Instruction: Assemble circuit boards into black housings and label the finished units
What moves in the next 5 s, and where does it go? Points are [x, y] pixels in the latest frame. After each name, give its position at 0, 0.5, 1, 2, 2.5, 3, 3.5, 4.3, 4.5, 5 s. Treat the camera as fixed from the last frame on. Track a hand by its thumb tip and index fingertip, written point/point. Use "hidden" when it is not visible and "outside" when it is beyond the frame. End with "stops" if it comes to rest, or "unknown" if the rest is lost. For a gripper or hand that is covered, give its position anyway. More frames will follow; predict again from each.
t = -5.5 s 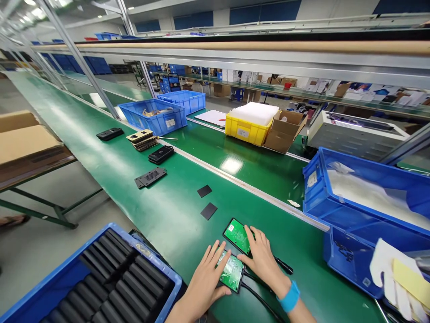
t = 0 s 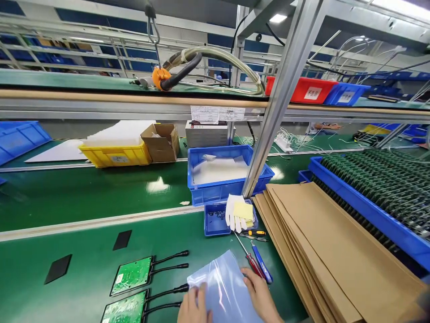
light blue sheet with clear film: [222, 292] [226, 298] [231, 305] [229, 290] [224, 310] [225, 309] stops
blue utility knife: [261, 263] [264, 262] [267, 262] [250, 256] [233, 271] [235, 268] [239, 263] [236, 265] [236, 264] [235, 262]
right hand: [243, 276]/[238, 272] [236, 251]/[237, 255] [263, 251]/[257, 251] [252, 265]/[248, 257] [240, 271]/[235, 268] [238, 270]/[225, 267] [243, 268]/[236, 261] [242, 267]/[227, 264] [240, 265]/[226, 263] [238, 263]/[225, 262]

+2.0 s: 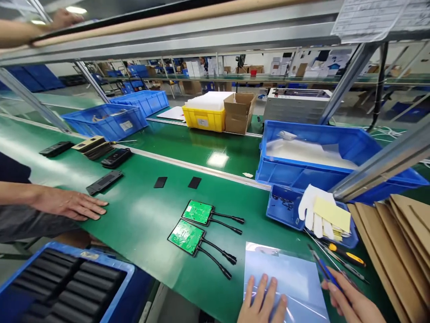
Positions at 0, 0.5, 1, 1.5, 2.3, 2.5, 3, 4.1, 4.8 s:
light blue sheet with clear film: [284, 287] [270, 301] [271, 301] [273, 302] [275, 304] stops
blue utility knife: [327, 272] [296, 272] [303, 271] [310, 270] [305, 269] [304, 267] [303, 264] [321, 267] [349, 273]
left hand: [284, 307]/[285, 297] [271, 322]/[273, 298] [271, 320]/[273, 297] outside/[274, 295] outside/[277, 296] outside/[278, 296] outside/[278, 296] outside/[277, 294] outside/[277, 294]
right hand: [329, 286]/[319, 271] [307, 279]/[297, 270] [307, 276]/[286, 260] [315, 280]/[303, 263] [311, 276]/[288, 259] [310, 273]/[287, 257] [306, 268]/[286, 254] [326, 271]/[301, 258] [363, 280]/[330, 263]

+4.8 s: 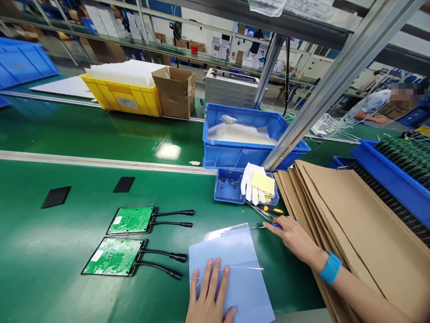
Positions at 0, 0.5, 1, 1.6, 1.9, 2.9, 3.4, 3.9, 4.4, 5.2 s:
blue utility knife: [275, 225] [229, 251] [221, 249] [230, 244] [240, 240] [268, 230] [285, 227] [225, 253] [223, 253] [249, 241]
left hand: [233, 300]/[229, 267] [244, 298]/[237, 269] [246, 297]/[237, 270] [244, 296]/[236, 268] [243, 296]/[236, 268] [233, 292]/[235, 268] [233, 293]/[236, 267] [243, 298]/[237, 270] [244, 299]/[237, 271] [246, 296]/[236, 267]
right hand: [282, 226]/[264, 223] [234, 256]/[219, 249] [224, 255]/[209, 248] [231, 248]/[220, 243] [240, 243]/[228, 239] [271, 231]/[257, 230] [286, 229]/[273, 227] [225, 259]/[211, 252] [223, 259]/[209, 253] [247, 245]/[237, 242]

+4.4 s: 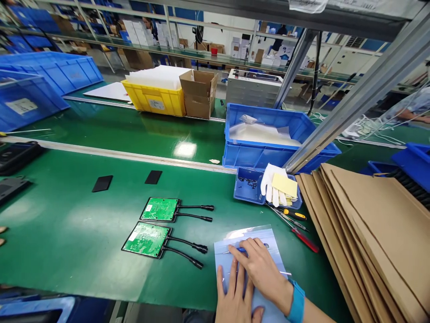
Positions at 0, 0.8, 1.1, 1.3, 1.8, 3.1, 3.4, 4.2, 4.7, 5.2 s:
light blue sheet with clear film: [252, 275] [252, 272] [252, 273] [251, 272] [251, 269] [238, 263] [240, 261] [240, 260] [240, 261] [236, 257]
blue utility knife: [242, 249] [268, 241] [277, 239] [283, 238] [303, 234] hidden [311, 286] [312, 285] [311, 283] [305, 283]
left hand: [261, 298]/[254, 270] [263, 296]/[253, 266] [255, 293]/[253, 265] [248, 291]/[254, 265] [246, 290]/[254, 265] [242, 274]/[248, 246] [241, 275]/[252, 243] [244, 284]/[251, 243] [244, 285]/[250, 243] unknown
right hand: [241, 256]/[228, 247] [266, 245]/[255, 241] [276, 242]/[264, 237] [285, 240]/[270, 236] [303, 237]/[289, 233] unknown

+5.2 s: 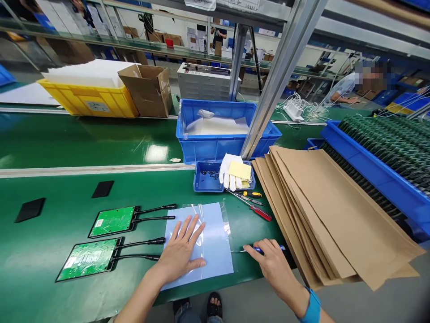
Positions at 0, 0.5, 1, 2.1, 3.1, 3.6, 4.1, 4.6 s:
light blue sheet with clear film: [203, 246] [199, 244] [199, 243] [198, 245] [200, 256] [201, 262] stops
blue utility knife: [259, 249] [255, 247] [262, 250] [261, 241] [241, 219] stops
right hand: [264, 251]/[244, 247] [259, 248]/[241, 246] [266, 249]/[249, 248] [260, 241]/[246, 239] [239, 221]/[230, 220] [238, 220]/[229, 219] [238, 218]/[229, 219] [242, 218]/[229, 219]

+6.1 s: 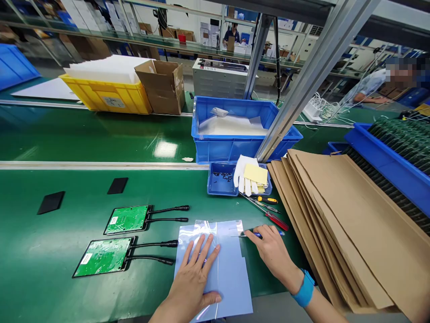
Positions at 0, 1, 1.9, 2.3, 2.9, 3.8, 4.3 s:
blue utility knife: [259, 234] [259, 234] [258, 234] [258, 234] [262, 234] [262, 247] [260, 247]
right hand: [259, 235]/[245, 232] [258, 234]/[245, 232] [259, 235]/[245, 234] [259, 235]/[245, 234] [265, 235]/[250, 234] [266, 248]/[248, 246] [265, 249]/[248, 247]

